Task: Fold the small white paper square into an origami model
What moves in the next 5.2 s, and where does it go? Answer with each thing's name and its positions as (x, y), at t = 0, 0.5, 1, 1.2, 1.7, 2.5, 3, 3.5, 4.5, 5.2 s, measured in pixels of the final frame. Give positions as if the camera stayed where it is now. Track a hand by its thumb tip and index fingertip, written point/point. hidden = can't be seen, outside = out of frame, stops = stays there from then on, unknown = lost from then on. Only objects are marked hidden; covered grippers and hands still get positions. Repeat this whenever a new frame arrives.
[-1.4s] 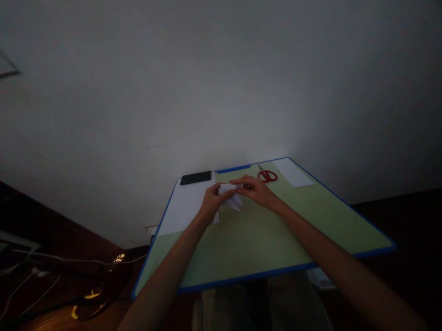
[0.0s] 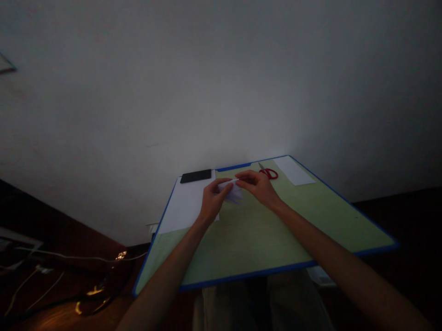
folded white origami paper: (232, 190) (231, 191) (233, 192) (233, 192) (233, 193) (232, 194) (233, 190) (234, 190) (237, 196) (238, 198)
left hand: (233, 185)/(231, 180) (233, 185)/(232, 182) (233, 185)/(231, 184) (233, 185)/(230, 184) (230, 184)/(227, 185) (232, 185)/(228, 186) (235, 186)/(232, 183) (234, 185)/(233, 184) (240, 195)/(237, 192) (237, 189)/(236, 194)

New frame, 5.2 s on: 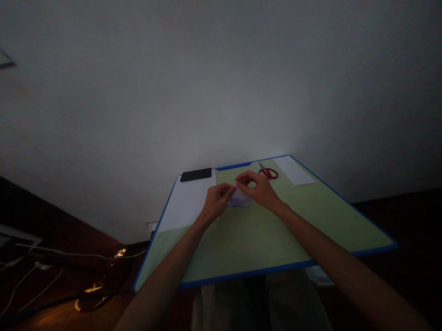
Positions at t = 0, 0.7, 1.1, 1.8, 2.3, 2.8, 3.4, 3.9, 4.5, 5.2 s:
left hand: (237, 188)/(236, 193) (241, 195)/(238, 193) (241, 192)/(236, 193) (232, 183)/(231, 184) (232, 183)/(231, 185) (233, 183)/(231, 185) (235, 186)/(233, 186) (236, 186)/(232, 187) (239, 190)/(235, 193) (241, 195)/(237, 195)
right hand: (238, 184)/(236, 181) (237, 185)/(235, 182) (237, 185)/(234, 180) (236, 183)/(234, 177) (236, 184)/(235, 179) (235, 185)/(233, 182) (235, 186)/(233, 182) (235, 185)/(234, 184) (237, 187)/(238, 190) (237, 187)/(238, 190)

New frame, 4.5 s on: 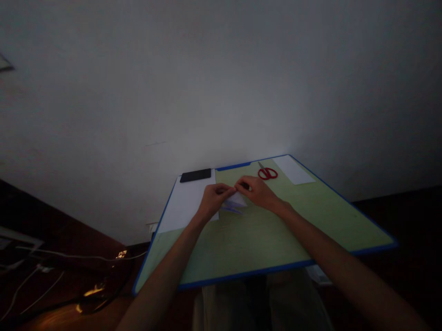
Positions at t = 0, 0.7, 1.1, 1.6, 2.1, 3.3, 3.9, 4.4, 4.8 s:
folded white origami paper: (234, 201) (235, 201) (236, 200) (236, 198) (236, 194) (233, 192) (232, 185) (231, 185) (230, 188)
left hand: (238, 190)/(234, 193) (240, 195)/(236, 195) (241, 195)/(238, 195) (239, 192)/(237, 191) (233, 186)/(231, 189) (237, 189)/(234, 193) (229, 183)/(219, 184) (231, 185)/(224, 183) (231, 184)/(228, 184)
right hand: (236, 187)/(238, 190) (236, 187)/(238, 190) (234, 188)/(236, 190) (235, 186)/(237, 187) (236, 183)/(238, 184) (237, 185)/(234, 184) (244, 171)/(242, 165) (237, 185)/(237, 173) (243, 186)/(232, 178)

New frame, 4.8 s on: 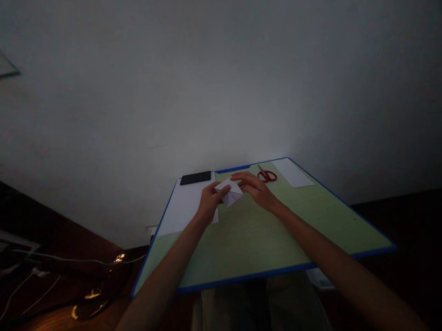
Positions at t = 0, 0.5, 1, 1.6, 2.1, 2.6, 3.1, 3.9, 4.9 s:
left hand: (231, 186)/(229, 186) (231, 186)/(227, 186) (231, 186)/(226, 186) (235, 190)/(228, 187) (238, 191)/(232, 182) (237, 191)/(233, 181) (238, 191)/(234, 179) (233, 187)/(229, 177) (232, 186)/(229, 184)
right hand: (243, 189)/(232, 181) (236, 193)/(231, 189) (236, 194)/(232, 192) (234, 186)/(236, 185) (235, 185)/(236, 180) (235, 184)/(236, 184) (234, 184)/(236, 185) (235, 188)/(231, 181) (233, 189)/(233, 187)

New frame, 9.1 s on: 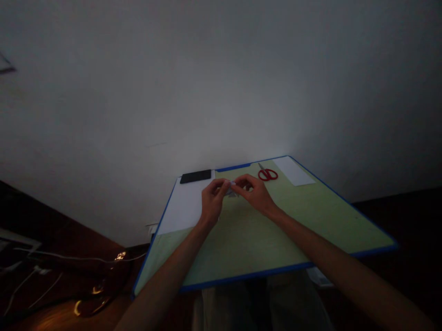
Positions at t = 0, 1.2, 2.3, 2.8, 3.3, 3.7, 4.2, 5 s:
left hand: (230, 183)/(229, 184) (230, 185)/(230, 185) (232, 184)/(231, 185) (232, 185)/(231, 184) (234, 186)/(232, 188) (237, 189)/(236, 189) (238, 192)/(235, 197) (236, 193)/(235, 196)
right hand: (231, 186)/(235, 185) (231, 185)/(236, 188) (232, 191)/(234, 191) (232, 193)/(234, 196) (232, 189)/(234, 195) (236, 184)/(236, 185) (235, 185)/(234, 186) (238, 188)/(231, 184)

